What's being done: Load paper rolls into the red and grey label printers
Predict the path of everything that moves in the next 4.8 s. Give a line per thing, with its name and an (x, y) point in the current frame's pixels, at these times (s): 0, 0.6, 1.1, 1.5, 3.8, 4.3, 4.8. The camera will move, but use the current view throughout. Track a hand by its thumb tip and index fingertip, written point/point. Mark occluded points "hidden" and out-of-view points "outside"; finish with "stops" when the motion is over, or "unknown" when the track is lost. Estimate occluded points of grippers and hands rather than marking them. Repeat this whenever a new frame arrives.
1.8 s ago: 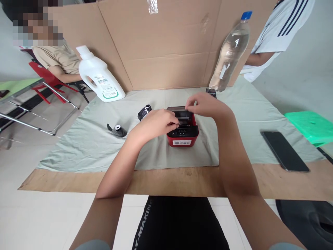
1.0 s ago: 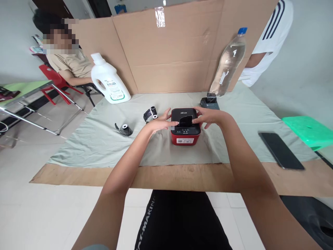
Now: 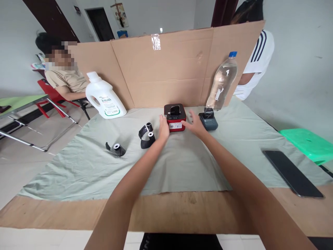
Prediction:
grey label printer: (209, 121) (199, 136) (187, 154) (188, 153) stops
left hand: (166, 121)/(164, 116) (186, 152)/(184, 141) (177, 145)/(182, 140) (179, 154)/(180, 144) unknown
right hand: (184, 122)/(190, 109) (192, 141)/(206, 132) (178, 161)/(196, 142) (179, 160)/(196, 139) (193, 161)/(202, 140) unknown

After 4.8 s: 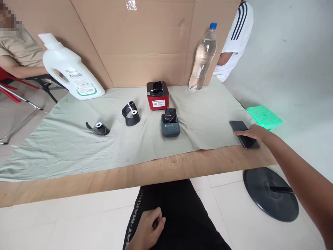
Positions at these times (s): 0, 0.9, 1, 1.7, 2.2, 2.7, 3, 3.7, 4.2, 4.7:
left hand: (163, 216)/(157, 226) (162, 215)/(157, 224) (162, 215)/(156, 225) (162, 118)/(161, 109) (162, 126)/(160, 118) (159, 129)/(162, 122) (160, 131)/(164, 123) (168, 126)/(162, 110) (167, 128)/(162, 110) (162, 128)/(162, 110)
right hand: (234, 133)/(246, 135) (235, 131)/(244, 131) (234, 133)/(245, 133) (182, 108)/(179, 110) (179, 115)/(179, 113) (178, 114)/(179, 112) (178, 113)/(180, 111) (180, 108)/(174, 107) (172, 106)/(172, 109) (173, 121)/(169, 119)

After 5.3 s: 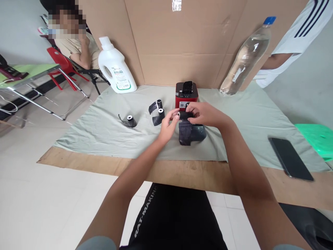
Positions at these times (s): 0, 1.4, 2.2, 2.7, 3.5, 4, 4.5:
black paper roll: (184, 115) (180, 117) (175, 117) (174, 117) (140, 114) stops
black paper roll: (131, 121) (131, 121) (131, 121) (131, 121) (131, 121) (129, 122) (192, 107)
left hand: (178, 115)/(180, 111) (181, 127)/(179, 106) (175, 121)/(175, 108) (182, 122)/(174, 116) (183, 122)/(177, 111) (181, 121)/(178, 112) unknown
right hand: (190, 120)/(188, 116) (181, 118)/(176, 108) (176, 119)/(177, 119) (176, 115)/(177, 120) (140, 118)/(141, 111) (130, 122)/(128, 119) (190, 111)/(189, 105)

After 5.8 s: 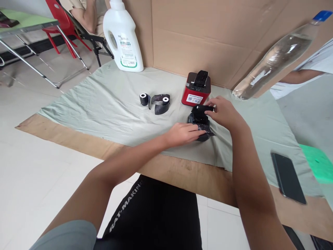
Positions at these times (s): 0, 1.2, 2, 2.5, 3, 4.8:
red label printer: (197, 90) (197, 90) (197, 90) (197, 91) (201, 118) (199, 129)
grey label printer: (200, 125) (199, 128) (216, 112) (226, 104) stops
left hand: (198, 134)/(204, 132) (187, 122)/(190, 112) (192, 133)/(196, 125) (192, 89)/(193, 84) (189, 131)/(188, 108) (191, 129)/(195, 135)
right hand: (206, 113)/(204, 109) (196, 137)/(205, 128) unknown

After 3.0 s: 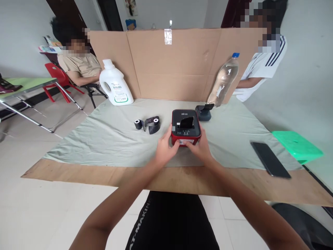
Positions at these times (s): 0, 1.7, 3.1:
red label printer: (185, 128) (188, 136) (186, 135)
black paper roll: hidden (186, 142) (143, 104)
left hand: (178, 140)/(173, 122) (179, 138)/(184, 141) (145, 99)/(145, 100)
right hand: (184, 139)/(197, 121) (200, 128)/(195, 118) (199, 129)/(195, 120)

